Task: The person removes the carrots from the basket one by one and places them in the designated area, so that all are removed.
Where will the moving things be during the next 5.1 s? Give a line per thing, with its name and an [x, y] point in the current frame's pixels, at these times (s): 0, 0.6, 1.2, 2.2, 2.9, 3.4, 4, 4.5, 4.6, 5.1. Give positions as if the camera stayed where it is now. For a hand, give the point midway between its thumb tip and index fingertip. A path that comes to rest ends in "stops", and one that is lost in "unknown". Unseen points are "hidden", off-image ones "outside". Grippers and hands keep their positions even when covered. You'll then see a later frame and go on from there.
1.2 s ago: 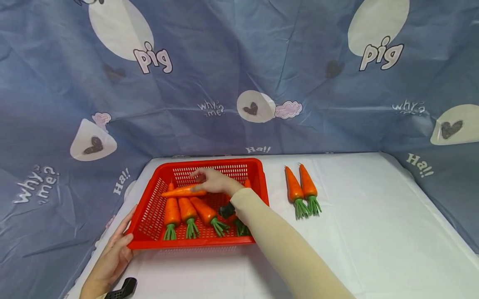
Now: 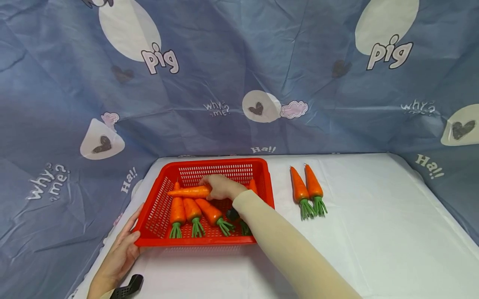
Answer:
orange toy carrot with green top: [195, 192] [196, 195] [197, 195] [198, 193] [201, 190] [209, 184] [217, 177] [225, 175] [227, 175] [237, 170]
right hand: [197, 192] [197, 196] [196, 196] [198, 196] [203, 195] [206, 188] [215, 180] [221, 177] [224, 177] [234, 174]

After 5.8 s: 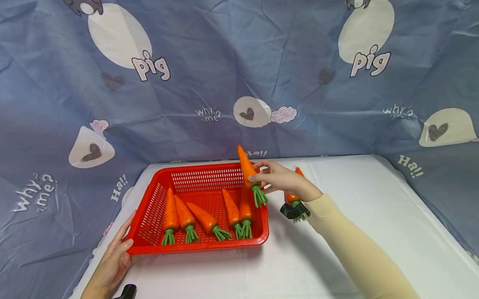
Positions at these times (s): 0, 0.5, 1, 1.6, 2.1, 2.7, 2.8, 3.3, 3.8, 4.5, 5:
orange toy carrot with green top: [249, 170] [262, 170] [277, 171] [293, 173] [304, 174] [313, 178] [315, 177] [319, 180] [317, 182] [316, 186] [314, 185]
right hand: [246, 175] [258, 173] [273, 174] [290, 175] [302, 177] [311, 180] [312, 180] [316, 183] [314, 186] [313, 187] [313, 191]

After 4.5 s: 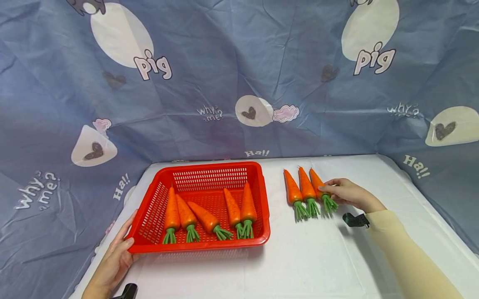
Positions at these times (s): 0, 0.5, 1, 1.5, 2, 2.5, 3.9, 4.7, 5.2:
right hand: [316, 187] [316, 191] [316, 189] [316, 189] [317, 188] [319, 188] [274, 161] [234, 172] [213, 186]

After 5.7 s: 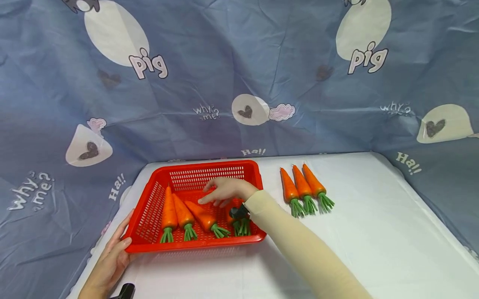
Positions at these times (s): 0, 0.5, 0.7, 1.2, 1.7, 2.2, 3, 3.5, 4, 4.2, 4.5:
orange toy carrot with green top: [203, 217] [203, 217] [203, 217] [203, 217] [202, 217] [202, 216] [200, 214] [201, 209] [205, 201] [206, 198] [210, 191]
right hand: [197, 198] [194, 206] [194, 209] [195, 214] [197, 218] [197, 218] [197, 215] [197, 209] [201, 201] [203, 198] [206, 193]

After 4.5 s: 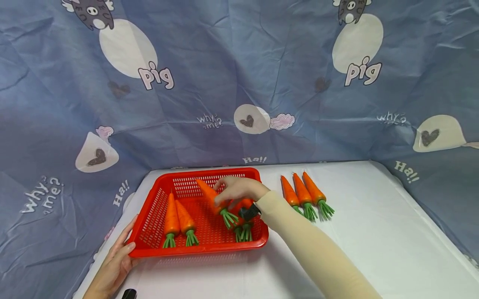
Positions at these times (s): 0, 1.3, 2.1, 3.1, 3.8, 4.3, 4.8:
orange toy carrot with green top: [213, 197] [243, 179] [259, 171] [297, 176] [315, 181] [323, 182] [328, 182]
right hand: [209, 198] [240, 179] [258, 171] [295, 175] [312, 180] [320, 183] [326, 183]

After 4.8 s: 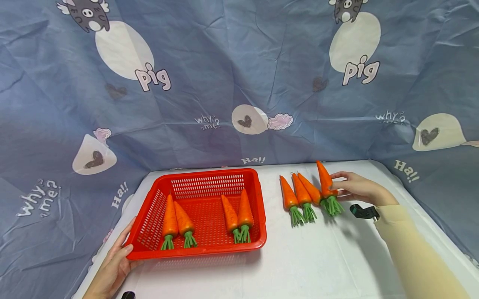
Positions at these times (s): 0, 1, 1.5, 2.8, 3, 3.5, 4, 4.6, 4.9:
orange toy carrot with green top: [326, 182] [333, 180] [338, 179] [334, 185] [334, 184] [334, 187] [331, 187] [326, 189] [326, 188]
right hand: [324, 183] [331, 181] [334, 178] [331, 184] [331, 183] [331, 185] [328, 187] [323, 189] [323, 189]

